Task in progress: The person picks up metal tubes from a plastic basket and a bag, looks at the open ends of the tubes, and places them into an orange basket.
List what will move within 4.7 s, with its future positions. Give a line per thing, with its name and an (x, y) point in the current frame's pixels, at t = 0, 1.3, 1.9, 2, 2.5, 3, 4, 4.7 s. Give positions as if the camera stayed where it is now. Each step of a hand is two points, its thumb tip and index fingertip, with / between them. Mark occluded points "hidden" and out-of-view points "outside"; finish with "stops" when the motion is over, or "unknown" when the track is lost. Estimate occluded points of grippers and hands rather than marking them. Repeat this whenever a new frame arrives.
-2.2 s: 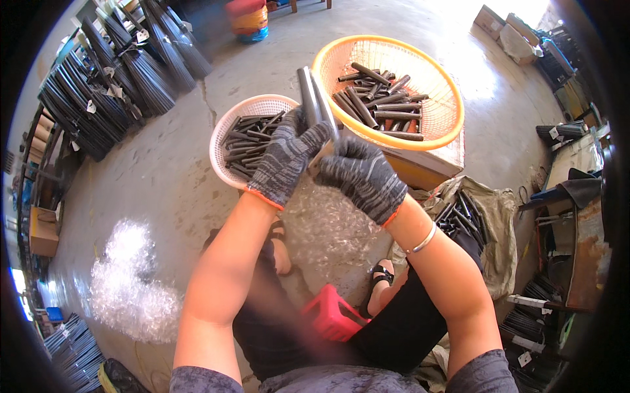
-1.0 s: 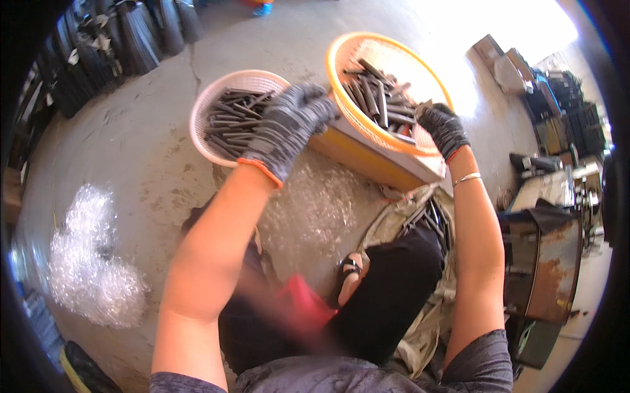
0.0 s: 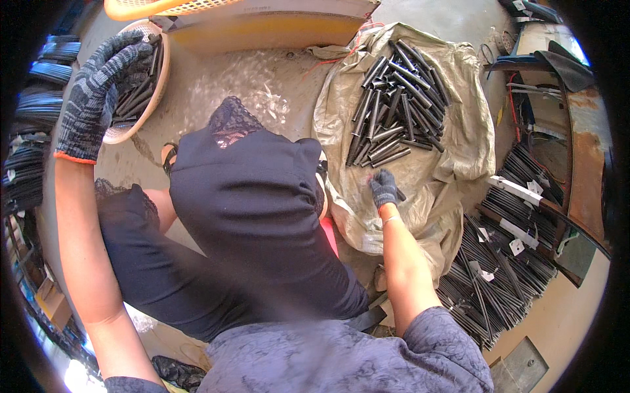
short dark metal tube: (393, 190) (395, 166) (398, 170) (399, 173) (397, 181) hidden hidden hidden
left hand: (125, 54)/(139, 37) (141, 74)/(150, 53) (145, 85)/(155, 60) (148, 84)/(157, 59) (151, 85)/(159, 61) (174, 80)/(168, 30) (65, 116)/(54, 103) (122, 70)/(125, 69)
right hand: (368, 179)/(372, 179) (365, 177)/(367, 172) (364, 180)/(367, 174) (366, 181)/(368, 176) (365, 178)/(367, 178) (403, 147)/(399, 130) unknown

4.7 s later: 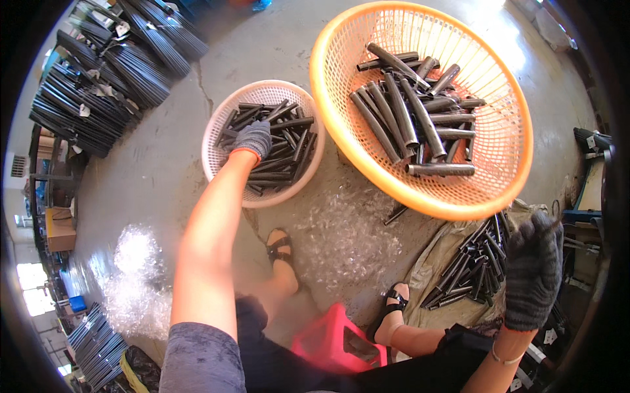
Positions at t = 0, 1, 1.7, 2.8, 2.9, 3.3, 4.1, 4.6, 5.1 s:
dark hollow metal tube: hidden (410, 240) (409, 241) (278, 247) (280, 249) (320, 269) (330, 277) (340, 279) (345, 269)
dark hollow metal tube: (396, 213) hidden (427, 223) (335, 297) (331, 295) (339, 313) (361, 294) (345, 321) (330, 313)
small blade with red grip: hidden hidden (573, 220) (373, 330) (378, 322) (393, 313) (401, 316) (438, 283) (471, 246)
left hand: (263, 129)/(265, 129) (394, 225)/(394, 214) (419, 252)/(424, 241) (340, 333)/(356, 262) (340, 329)/(350, 264) (357, 332)/(362, 286) (363, 321)/(362, 288) (357, 336)/(372, 294) (347, 328)/(368, 281)
right hand: (553, 240)/(552, 216) (577, 254)/(574, 235) (570, 247)/(567, 232) (389, 323)/(394, 316) (391, 322)/(393, 319) (408, 313)/(418, 319) (408, 318)/(408, 319) (400, 298)/(404, 300) (474, 262)/(486, 261)

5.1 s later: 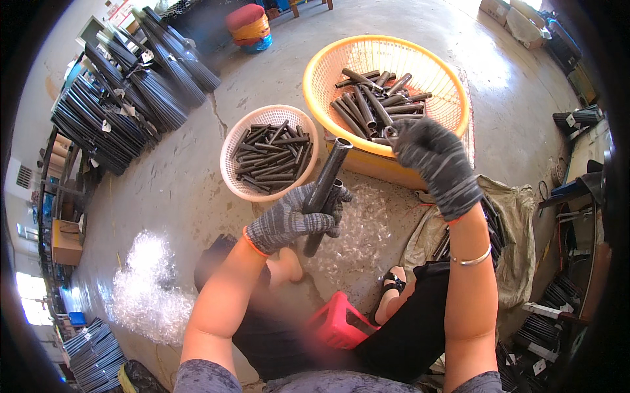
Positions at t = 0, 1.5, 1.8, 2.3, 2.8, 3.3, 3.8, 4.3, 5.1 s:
dark hollow metal tube: (328, 177) (315, 197) (321, 203) (325, 198) (319, 199) (321, 195) (319, 184) (312, 186) (336, 200)
dark hollow metal tube: (322, 219) (333, 177) (334, 183) (341, 181) (331, 203) (331, 181) (308, 174) (329, 182) (334, 180)
small blade with red grip: (392, 136) (354, 173) (351, 182) (383, 155) (411, 130) (344, 196) (341, 181) (342, 183) hidden
left hand: (334, 223)/(346, 194) (339, 204)/(332, 175) (340, 204)/(334, 179) (348, 214)/(344, 186) (339, 219)/(345, 197) (339, 206)/(333, 184) (348, 203)/(321, 173) (344, 209)/(327, 183) (341, 198)/(335, 179)
right hand: (401, 148)/(407, 144) (355, 186)/(363, 181) (359, 184)/(362, 178) (366, 170)/(363, 165) (410, 137)/(412, 132) (357, 196)/(354, 184) (358, 181)/(362, 176) (350, 190)/(352, 182) (353, 178)/(346, 168)

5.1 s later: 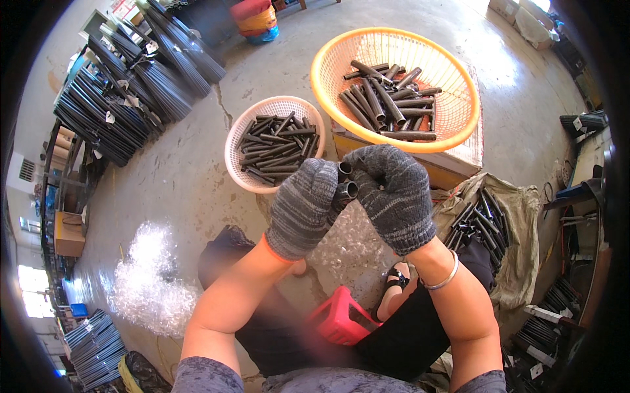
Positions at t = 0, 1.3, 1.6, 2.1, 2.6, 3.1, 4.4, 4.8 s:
dark hollow metal tube: (345, 195) (321, 190) (320, 194) (314, 188) (306, 184) (338, 134) hidden hidden
dark hollow metal tube: (343, 173) (342, 184) (342, 196) (330, 208) (322, 192) (324, 145) hidden hidden
small blade with red grip: hidden (360, 170) (357, 174) (392, 140) (465, 112) (484, 109) (437, 72) hidden
left hand: (349, 192)/(344, 172) (345, 199)/(349, 177) (343, 209)/(350, 185) (339, 210)/(349, 180) (326, 198)/(333, 179) (320, 111)/(329, 105) (369, 166)/(362, 139) (338, 187)/(346, 158)
right hand: (363, 172)/(356, 161) (366, 178)/(362, 171) (364, 182)/(361, 171) (405, 146)/(409, 138) (466, 116)/(470, 112) (490, 110)/(492, 109) (443, 78)/(439, 82) (448, 76)/(450, 76)

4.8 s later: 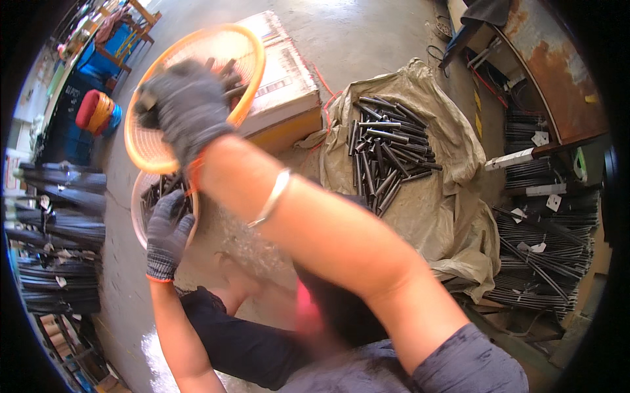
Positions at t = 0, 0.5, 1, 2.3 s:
pair of dark metal tubes: hidden hidden (370, 173) (149, 229)
left hand: (192, 220)/(181, 194) (185, 247)/(174, 218) (194, 243)/(184, 214) (160, 227)/(149, 206)
right hand: (156, 82)/(162, 77) (361, 174)/(365, 169) (360, 179)/(363, 175) (150, 196)/(139, 192)

